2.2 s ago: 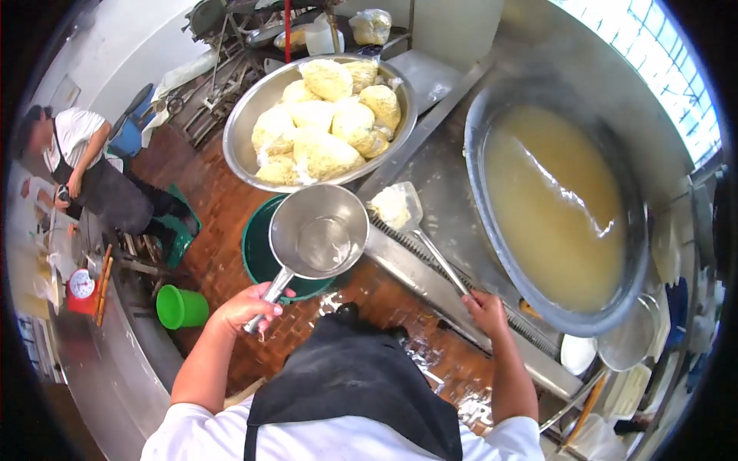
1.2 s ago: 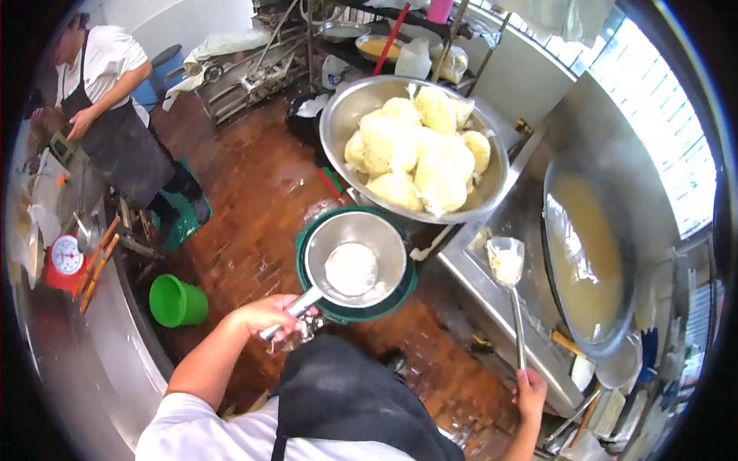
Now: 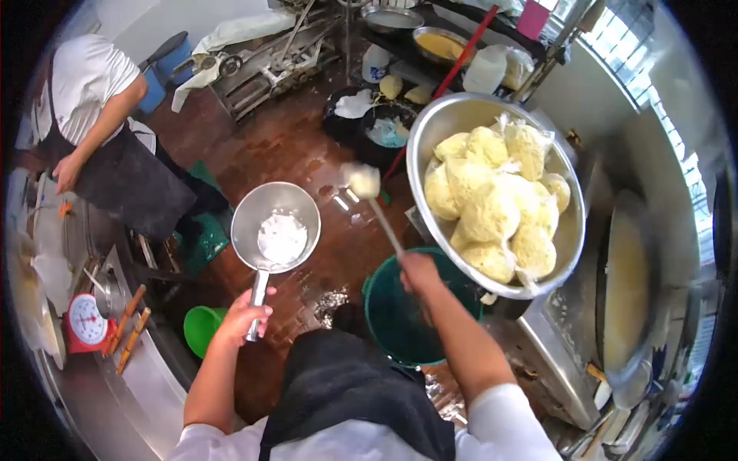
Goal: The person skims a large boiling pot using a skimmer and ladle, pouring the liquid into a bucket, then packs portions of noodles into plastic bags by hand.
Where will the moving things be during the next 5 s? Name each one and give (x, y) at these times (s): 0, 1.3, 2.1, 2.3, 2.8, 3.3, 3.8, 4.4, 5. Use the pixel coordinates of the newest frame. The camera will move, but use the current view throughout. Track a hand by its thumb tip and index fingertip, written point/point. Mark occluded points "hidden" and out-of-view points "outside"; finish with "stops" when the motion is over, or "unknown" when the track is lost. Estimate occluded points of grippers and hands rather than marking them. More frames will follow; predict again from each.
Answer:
steel dipper with handle: (276, 228) (410, 328) (402, 331) (407, 328) (422, 366) (453, 398) (471, 396) (418, 391) (281, 320)
long-handled metal spatula: (376, 207) (584, 382) (598, 341) (602, 346) (605, 350) (584, 347) (585, 346) (571, 374) (387, 302)
left hand: (271, 314)/(273, 294) (403, 385)/(402, 368) (394, 398)/(393, 381) (400, 395)/(399, 377) (425, 423)/(421, 407) (452, 445)/(446, 430) (463, 445)/(457, 430) (427, 437)/(420, 421) (306, 390)/(303, 372)
right hand: (401, 264)/(402, 277) (563, 428)/(565, 424) (607, 339)/(607, 337) (618, 350)/(618, 348) (622, 361)/(623, 366) (580, 367)/(580, 364) (574, 374)/(573, 377) (575, 397)/(575, 391) (429, 339)/(429, 342)

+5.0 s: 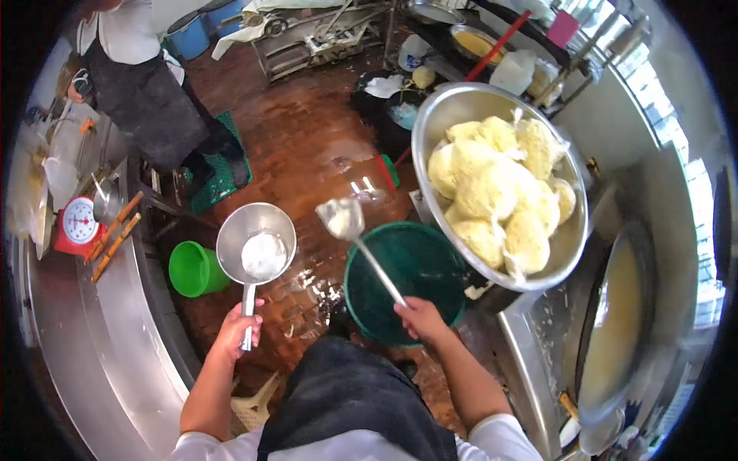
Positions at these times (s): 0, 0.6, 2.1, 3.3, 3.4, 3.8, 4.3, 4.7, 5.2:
steel dipper with handle: (256, 243) (266, 228) (574, 322) (624, 225) (628, 228) (592, 304) (418, 321) (407, 297) (488, 343)
long-handled metal spatula: (362, 245) (351, 218) (585, 440) (574, 436) (576, 436) (567, 441) stops
left hand: (258, 323)/(262, 305) (266, 301)/(269, 286) (523, 401)/(521, 373) (591, 235)/(592, 226) (592, 242)/(594, 231) (542, 383)/(541, 356) (395, 371)/(389, 364) (388, 337)/(382, 330) (441, 403)/(443, 388)
right hand: (399, 306)/(399, 310) (387, 287)/(388, 291) (563, 443)/(562, 447) (561, 445)/(567, 445) (564, 439)/(569, 439) (571, 406)/(571, 406) (538, 399)/(537, 400) (519, 420)/(519, 420) (512, 398)/(507, 393)

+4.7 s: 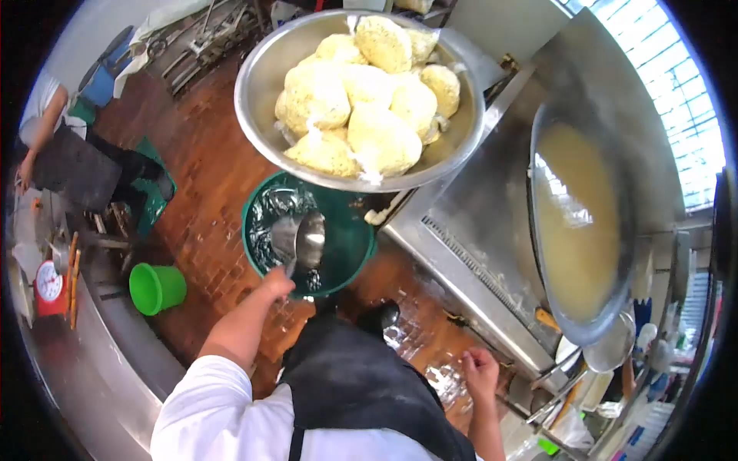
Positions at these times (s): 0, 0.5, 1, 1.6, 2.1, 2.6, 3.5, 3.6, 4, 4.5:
steel dipper with handle: (299, 241) (353, 262) (525, 237) (569, 187) (567, 183) (532, 165) (539, 155) (540, 144) (503, 178) (349, 276)
left hand: (290, 287)/(285, 281) (314, 343)/(320, 326) (480, 345)/(478, 322) (507, 178)/(490, 165) (489, 198)/(488, 188) (534, 228)/(531, 237) (517, 193)/(505, 185) (521, 197)/(509, 186) (479, 242)/(468, 241) (350, 334)/(347, 329)
right hand: (465, 354)/(466, 354) (428, 329)/(425, 322) (473, 301)/(466, 288) (547, 251)/(548, 244) (556, 248)/(555, 240) (519, 240)/(514, 232) (511, 175)/(495, 170) (513, 181)/(500, 176) (524, 229)/(519, 232) (479, 245)/(474, 248)

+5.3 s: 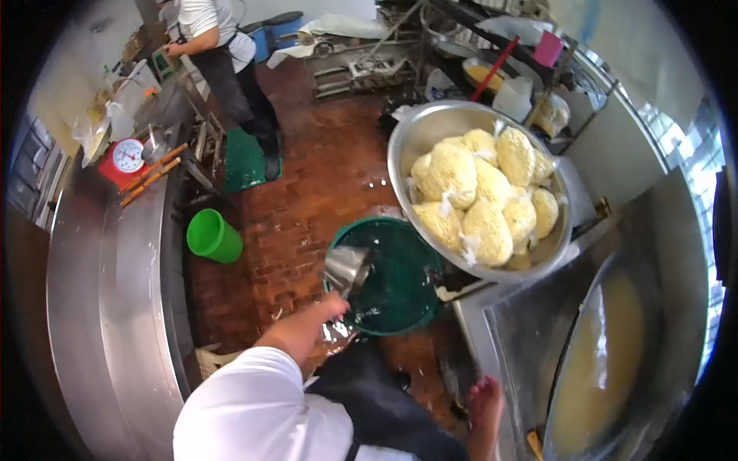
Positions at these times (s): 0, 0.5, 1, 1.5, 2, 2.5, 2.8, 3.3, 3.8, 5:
steel dipper with handle: (347, 269) (380, 300) (453, 327) (522, 355) (538, 354) (624, 259) (644, 264) (617, 334) (611, 366) (569, 307)
left hand: (349, 306)/(345, 309) (359, 338)/(361, 337) (381, 376)/(399, 367) (460, 397)/(466, 390) (457, 389)/(454, 382) (479, 328)/(478, 309) (509, 329)/(518, 299) (564, 324)/(566, 323) (498, 366)/(492, 364) (540, 355)/(541, 346)
right hand: (497, 381)/(487, 379) (480, 365)/(473, 366) (493, 356)/(469, 351) (480, 385)/(465, 381) (513, 396)/(506, 391) (646, 276)/(639, 274) (635, 289)/(628, 290) (591, 377)/(593, 376) (578, 415)/(584, 405) (530, 358)/(526, 356)

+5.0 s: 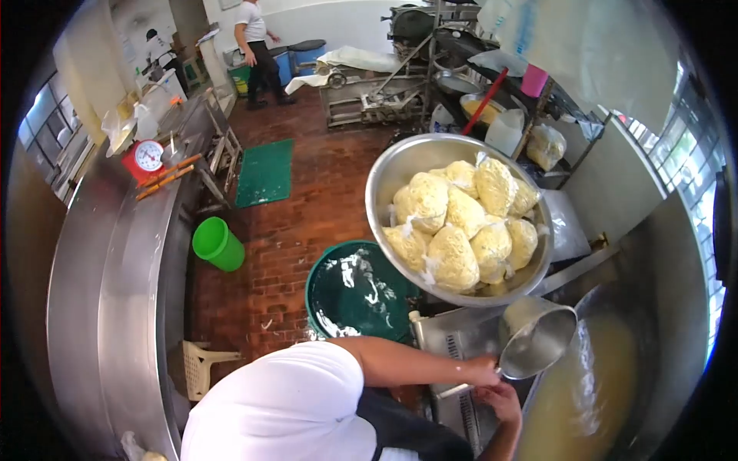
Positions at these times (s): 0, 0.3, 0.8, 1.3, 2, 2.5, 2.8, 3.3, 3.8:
steel dipper with handle: (536, 337) (536, 357) (497, 367) (492, 379) stops
left hand: (498, 383)/(502, 375) (485, 374)/(489, 362) (465, 396)/(459, 398) (420, 386)/(412, 384) (93, 282)/(109, 318) (84, 212)/(105, 225) (128, 159)/(160, 153) (248, 165)/(250, 169) (308, 114)/(314, 116)
right hand: (488, 386)/(485, 383) (490, 363)/(492, 359) (489, 402)/(488, 400) (489, 427)/(493, 423) (315, 324)/(319, 319) (271, 255)/(274, 252) (282, 218)/(285, 216) (295, 159)/(305, 160) (322, 138)/(331, 141)

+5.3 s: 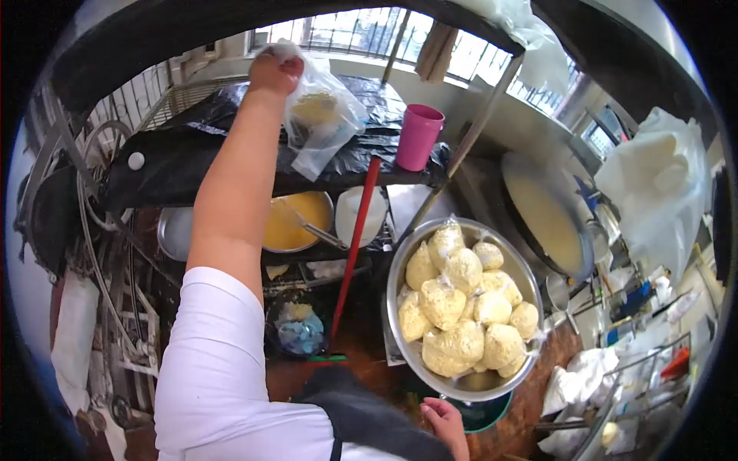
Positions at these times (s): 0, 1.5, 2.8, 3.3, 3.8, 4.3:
large clear plastic bag with noodle portion: (317, 113) (428, 324) (486, 335) (456, 352) (514, 339) (523, 347)
small tied bag of yellow noodles: (504, 347) (497, 344) (491, 309) (518, 352) stops
left hand: (269, 49)/(278, 42) (345, 177)/(420, 70) (508, 303)/(507, 295) (501, 320)/(500, 320) (534, 317)/(529, 315) (523, 322)/(515, 309)
right hand: (424, 409)/(426, 402) (513, 350)/(520, 342) (559, 323)/(547, 309) (464, 339)/(462, 332) (527, 325)/(528, 325) (539, 320)/(529, 321)

